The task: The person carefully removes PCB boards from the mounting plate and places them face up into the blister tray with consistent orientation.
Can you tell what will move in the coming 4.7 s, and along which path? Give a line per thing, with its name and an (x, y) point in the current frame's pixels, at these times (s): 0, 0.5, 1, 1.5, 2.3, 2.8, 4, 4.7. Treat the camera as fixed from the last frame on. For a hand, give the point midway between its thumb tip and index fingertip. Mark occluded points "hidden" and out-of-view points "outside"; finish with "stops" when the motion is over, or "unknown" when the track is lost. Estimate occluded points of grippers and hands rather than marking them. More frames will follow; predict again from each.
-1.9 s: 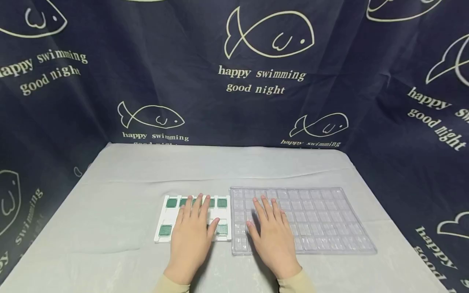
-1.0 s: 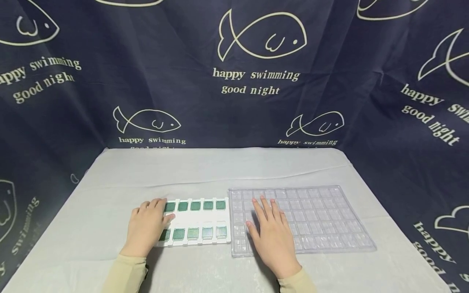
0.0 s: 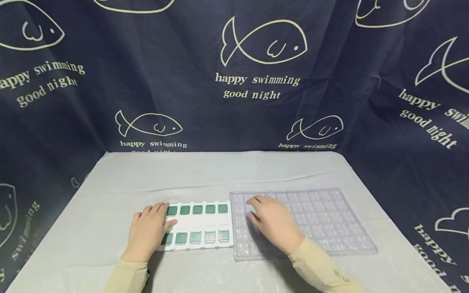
small green PCB board: (223, 208) (223, 208) (223, 208) (223, 207) (224, 207) (233, 200) (238, 199) (238, 199)
right hand: (251, 210) (229, 210) (226, 211) (226, 211) (227, 209) (236, 204) (240, 203) (240, 202)

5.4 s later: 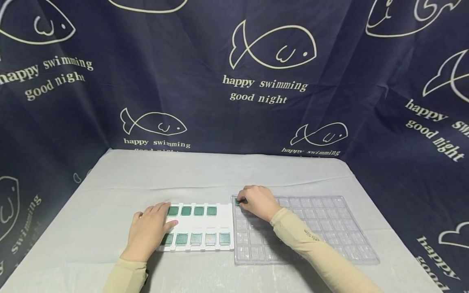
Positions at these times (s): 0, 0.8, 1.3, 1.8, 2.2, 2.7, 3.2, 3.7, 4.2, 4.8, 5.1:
right hand: (244, 204) (243, 204) (244, 204) (244, 205) (244, 203) (243, 205) (228, 206) (215, 212) stops

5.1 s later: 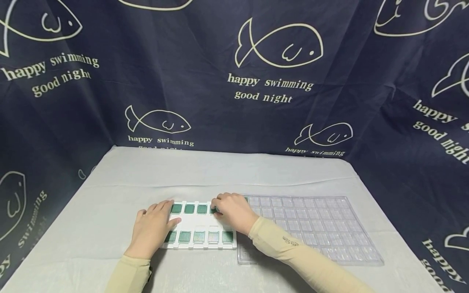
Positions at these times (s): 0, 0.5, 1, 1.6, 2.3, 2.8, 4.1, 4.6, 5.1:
small green PCB board: (215, 209) (217, 207) (231, 204) (253, 201) stops
right hand: (218, 212) (220, 211) (235, 207) (255, 205) (258, 205) (258, 204) (257, 203) (255, 202) (244, 202)

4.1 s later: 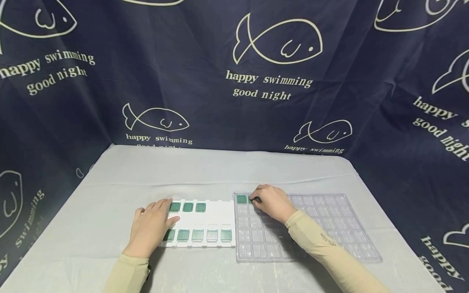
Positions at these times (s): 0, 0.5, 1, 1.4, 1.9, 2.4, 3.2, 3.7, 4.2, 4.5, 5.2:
small green PCB board: (201, 208) (201, 208) (201, 208) (201, 208) (201, 208) (201, 208) (201, 208) (202, 207) (205, 207) (210, 206) (237, 201)
right hand: (256, 202) (254, 200) (243, 200) (223, 204) (204, 212) (203, 212) (203, 211) (205, 210) (207, 210) (213, 210) (238, 205)

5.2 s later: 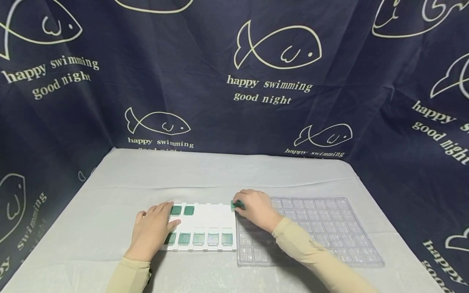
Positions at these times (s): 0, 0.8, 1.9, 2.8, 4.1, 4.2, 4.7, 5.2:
small green PCB board: (237, 204) (265, 202) stops
right hand: (239, 208) (267, 206) (268, 206) (269, 205) (266, 205) (265, 206) (253, 211) (234, 233)

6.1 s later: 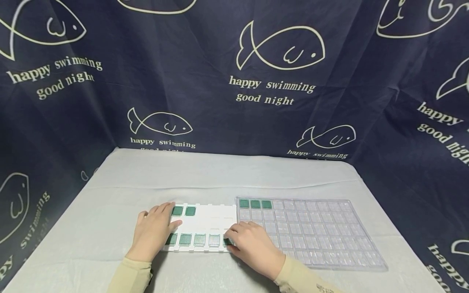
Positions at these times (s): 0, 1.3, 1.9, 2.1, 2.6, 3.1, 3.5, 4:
small green PCB board: (229, 240) (229, 240) (239, 226) (243, 218) stops
right hand: (230, 244) (232, 243) (240, 229) (245, 222) (249, 219) stops

